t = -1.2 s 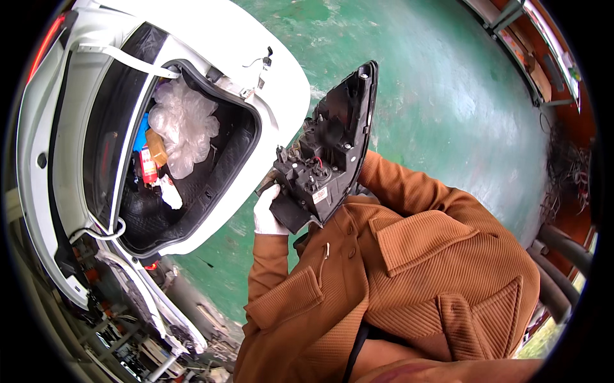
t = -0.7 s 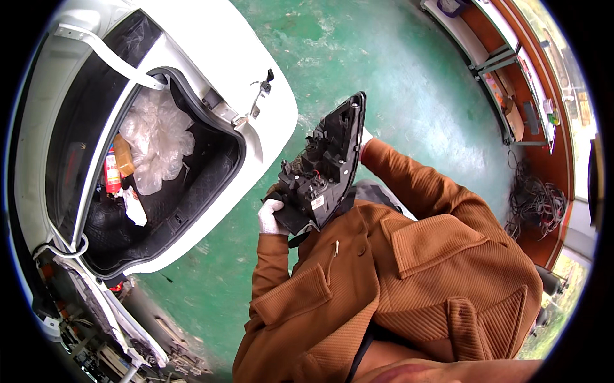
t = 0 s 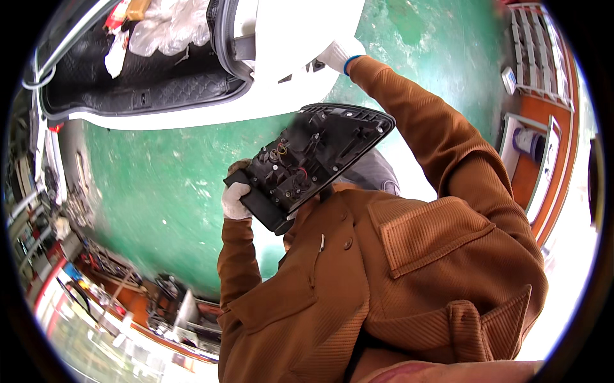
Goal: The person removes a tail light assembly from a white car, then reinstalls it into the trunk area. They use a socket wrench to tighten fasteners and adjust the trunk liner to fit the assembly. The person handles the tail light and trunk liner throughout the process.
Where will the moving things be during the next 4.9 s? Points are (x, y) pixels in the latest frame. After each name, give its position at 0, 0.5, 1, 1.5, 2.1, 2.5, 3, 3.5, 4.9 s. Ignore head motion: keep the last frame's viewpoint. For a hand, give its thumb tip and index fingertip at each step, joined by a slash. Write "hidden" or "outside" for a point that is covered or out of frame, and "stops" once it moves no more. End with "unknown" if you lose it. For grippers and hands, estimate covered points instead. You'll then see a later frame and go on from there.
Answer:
tail light assembly: (305, 161) (341, 144) (348, 141) (348, 138) (348, 134) (346, 134) (347, 135) (345, 135) (310, 96)
black wiring connector: (318, 65) (313, 75) (309, 80) (315, 78) (317, 80) (312, 84) (315, 85) hidden hidden
left hand: (242, 189)/(248, 164) (286, 178)/(287, 153) (289, 167)/(292, 147) (290, 162)/(293, 145) (294, 162)/(295, 149) (291, 163)/(291, 145) (293, 163)/(293, 146) (292, 162)/(293, 147) (228, 110)/(253, 103)
right hand: (310, 50)/(312, 42) (319, 88)/(328, 85) (325, 89)/(332, 81) (330, 89)/(342, 82) (332, 87)/(343, 83) (332, 93)/(337, 89) (336, 94)/(335, 88) (340, 93)/(332, 94) (352, 29)/(341, 43)

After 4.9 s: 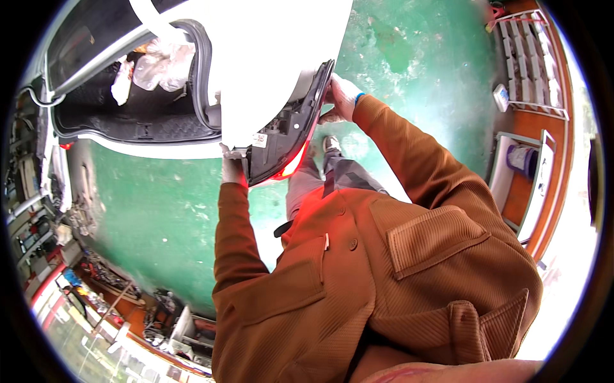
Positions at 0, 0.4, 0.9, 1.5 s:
tail light assembly: (288, 134) (286, 113) (281, 111) (286, 105)
left hand: (221, 142)/(243, 136) (218, 142)/(243, 135) (215, 136)/(234, 129) (222, 128)/(240, 120)
right hand: (325, 73)/(316, 87) (323, 57)/(315, 78) (314, 53)/(312, 58) (309, 72)/(321, 69)

